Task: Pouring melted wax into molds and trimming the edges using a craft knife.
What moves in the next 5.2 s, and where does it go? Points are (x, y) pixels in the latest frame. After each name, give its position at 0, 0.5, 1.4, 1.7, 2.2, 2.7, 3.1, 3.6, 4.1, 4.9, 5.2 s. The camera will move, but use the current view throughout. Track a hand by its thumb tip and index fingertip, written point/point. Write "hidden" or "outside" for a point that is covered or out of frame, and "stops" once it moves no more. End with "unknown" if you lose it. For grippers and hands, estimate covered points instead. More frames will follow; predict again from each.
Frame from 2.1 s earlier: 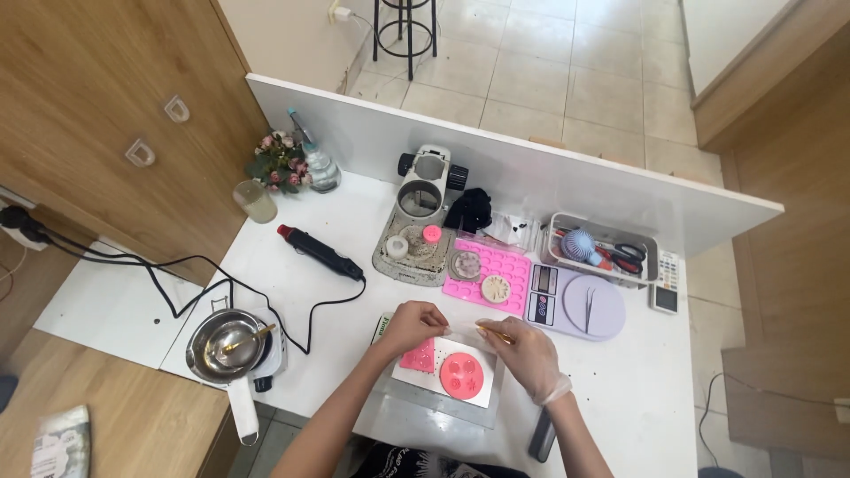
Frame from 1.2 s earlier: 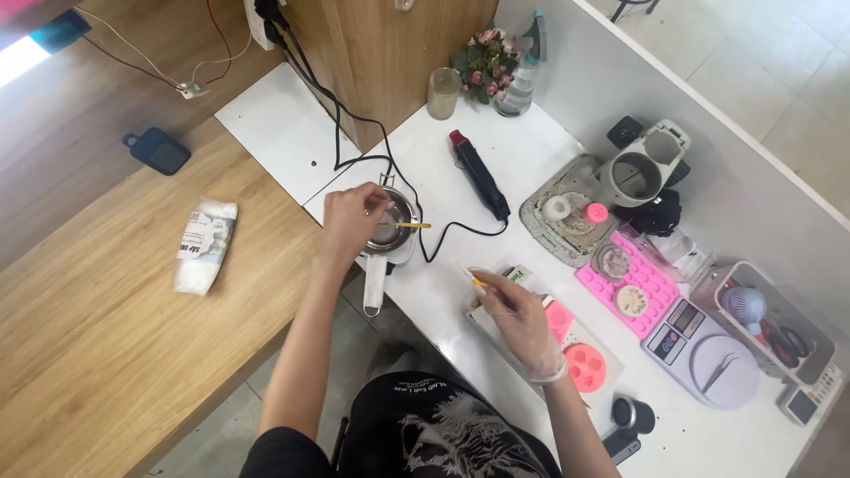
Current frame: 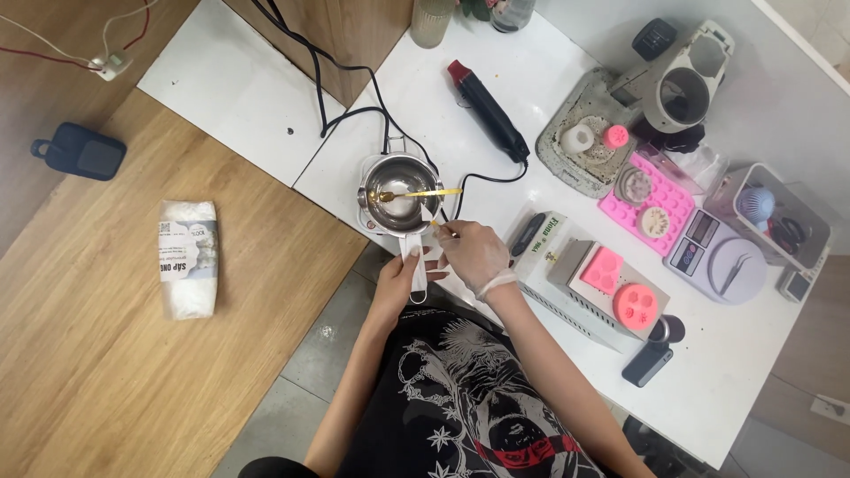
yellow-handled craft knife: (434, 223) (441, 251) (552, 336) (624, 360) (650, 345) (645, 338) (641, 343) (645, 342) (640, 331) stops
round coral silicone mold: (635, 307) (635, 307) (635, 307) (635, 307) (637, 310) (627, 307) (626, 307) (621, 300) (612, 295) (622, 292) (622, 294)
steel melting pot with white handle: (401, 194) (391, 195) (488, 201) stops
left hand: (410, 247)/(428, 250) (398, 249)/(422, 252) (392, 258)/(378, 249) (540, 283)/(535, 258) (625, 344)/(633, 295) (622, 334)/(639, 284) (625, 330)/(639, 283) (625, 326)/(631, 273) (613, 321)/(622, 269) (618, 321)/(620, 275) (620, 318)/(621, 277)
right hand: (440, 230)/(441, 233) (446, 255)/(445, 261) (558, 348)/(549, 330) (632, 372)/(619, 354) (660, 352)/(648, 349) (656, 343)/(643, 345) (651, 353)/(635, 350) (654, 350)/(638, 346) (651, 338)/(634, 337) (650, 328)/(635, 333) (648, 326)/(634, 336)

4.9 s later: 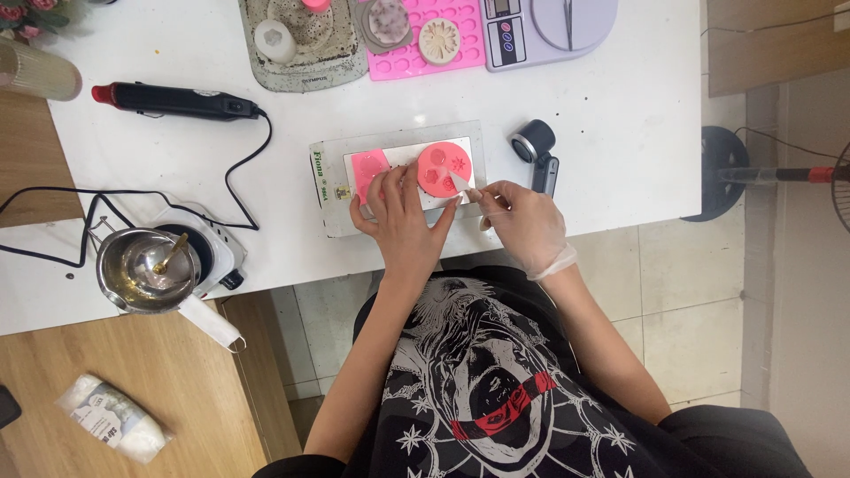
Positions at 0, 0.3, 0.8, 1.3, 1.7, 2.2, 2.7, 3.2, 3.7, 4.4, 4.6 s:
left hand: (458, 204)/(410, 165) (455, 201)/(414, 167) (458, 201)/(419, 167) (458, 202)/(423, 169) (455, 208)/(424, 169) (447, 205)/(418, 166) (443, 204)/(419, 167) (466, 174)/(441, 171) (461, 170)/(444, 167) (455, 168)/(444, 166) (453, 169)/(443, 165)

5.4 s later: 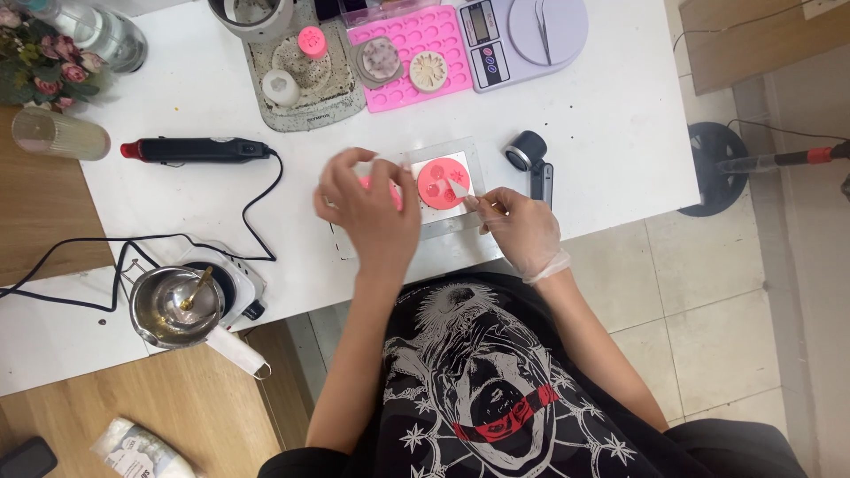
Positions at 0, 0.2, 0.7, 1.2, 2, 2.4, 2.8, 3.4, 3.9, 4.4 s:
yellow-handled craft knife: (471, 202) (472, 202) (465, 205) (465, 206) (476, 209) (486, 206) (489, 202) (486, 184) (456, 186) (469, 179)
round coral silicone mold: (442, 183) (442, 183) (445, 183) (445, 184) (447, 183) (445, 184) (425, 219) stops
left hand: (406, 171)/(395, 177) (382, 173)/(375, 181) (447, 194)/(429, 204) (452, 188)/(433, 196) (440, 182)/(427, 187) (434, 182)/(424, 189) (290, 220)/(285, 227) (152, 308)/(152, 317) (174, 313)/(160, 319) (200, 321)/(215, 323)
right hand: (471, 200)/(480, 211) (470, 200)/(482, 214) (463, 203)/(474, 213) (465, 204)/(473, 213) (472, 208)/(482, 216) (488, 206)/(494, 213) (490, 205)/(498, 212) (481, 186)/(488, 186) (452, 191)/(466, 190) (467, 184)/(474, 182)

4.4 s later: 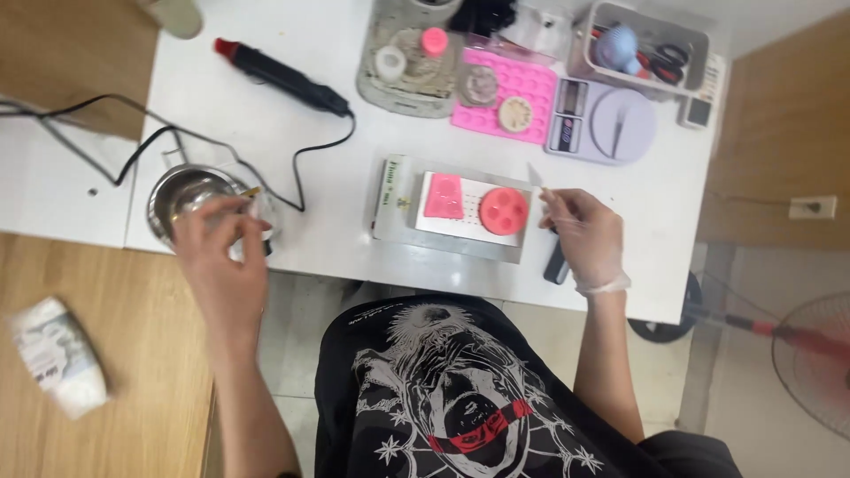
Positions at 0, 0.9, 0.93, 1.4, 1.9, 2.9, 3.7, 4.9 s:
yellow-handled craft knife: (546, 194) (565, 213) (569, 212) (565, 214) (556, 222) (483, 207) (474, 219) (472, 226)
pink trapezoid silicone mold: (445, 197) (445, 197) (445, 197) (445, 197) (413, 201) (420, 211) (432, 212) (433, 213)
left hand: (256, 220)/(266, 229) (477, 247)/(468, 255) (472, 247)/(464, 258) (459, 242)/(406, 228) (435, 224)/(378, 193) (440, 238)/(415, 179) (445, 243)/(424, 184) (446, 244)/(426, 185)
right hand: (546, 197)/(546, 199) (574, 219)/(567, 214) (578, 219)/(571, 213) (552, 239)/(557, 209) (553, 233)/(553, 216) (495, 220)/(486, 203) (480, 228)/(482, 217) (483, 237)/(479, 223)

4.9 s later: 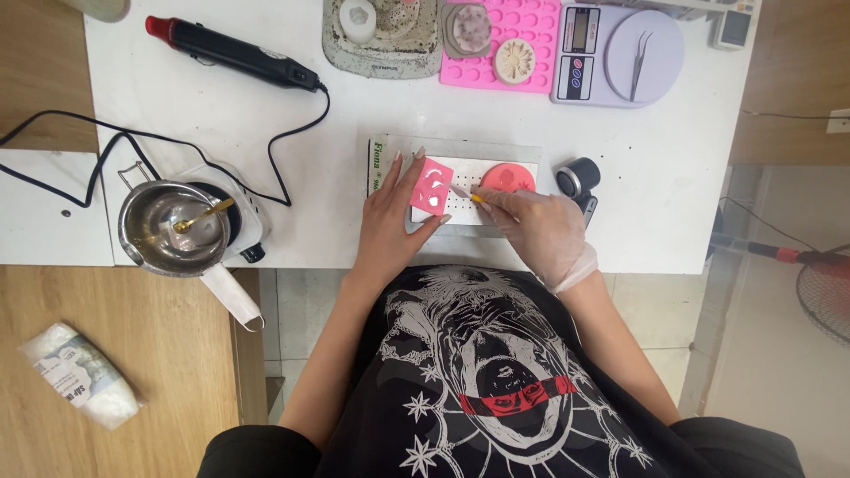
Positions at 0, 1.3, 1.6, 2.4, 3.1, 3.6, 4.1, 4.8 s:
yellow-handled craft knife: (474, 198) (475, 200) (481, 196) (487, 181) (485, 185) (486, 196) (462, 197) (281, 214)
pink trapezoid silicone mold: (430, 186) (436, 184) (436, 184) (446, 182) (448, 180) (450, 181) (437, 173) (437, 173)
left hand: (447, 219)/(420, 155) (450, 216)/(424, 154) (449, 216)/(423, 153) (456, 216)/(428, 154) (456, 214)/(427, 152) (458, 215)/(429, 152) (453, 216)/(406, 155) (271, 275)/(235, 276)
right hand: (486, 211)/(482, 194) (485, 215)/(480, 196) (493, 208)/(490, 191) (501, 192)/(488, 171) (497, 197)/(487, 180) (496, 209)/(488, 191) (490, 211)/(464, 192) (313, 223)/(275, 206)

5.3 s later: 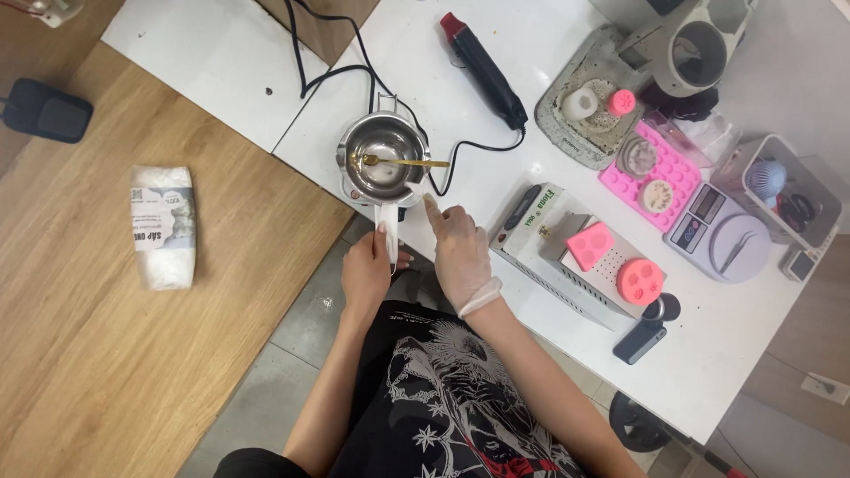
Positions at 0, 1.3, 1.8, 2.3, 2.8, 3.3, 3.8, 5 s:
yellow-handled craft knife: (426, 199) (428, 218) (430, 219) (424, 215) (428, 220) (420, 209) (425, 192) (595, 287)
steel melting pot with white handle: (381, 158) (376, 166) (377, 168) (379, 166) (378, 165) (380, 166) (380, 162) (408, 167)
left hand: (382, 226)/(398, 247) (383, 234)/(393, 255) (386, 236)/(395, 253) (387, 233)/(396, 253) (386, 232)/(397, 254) (388, 233)/(396, 252) (389, 230)/(400, 251) (473, 250)/(465, 219)
right hand: (448, 238)/(430, 197) (447, 247)/(436, 214) (445, 231)/(434, 217) (435, 229)/(426, 213) (442, 236)/(434, 217) (429, 221)/(426, 209) (436, 205)/(435, 192) (605, 310)/(598, 286)

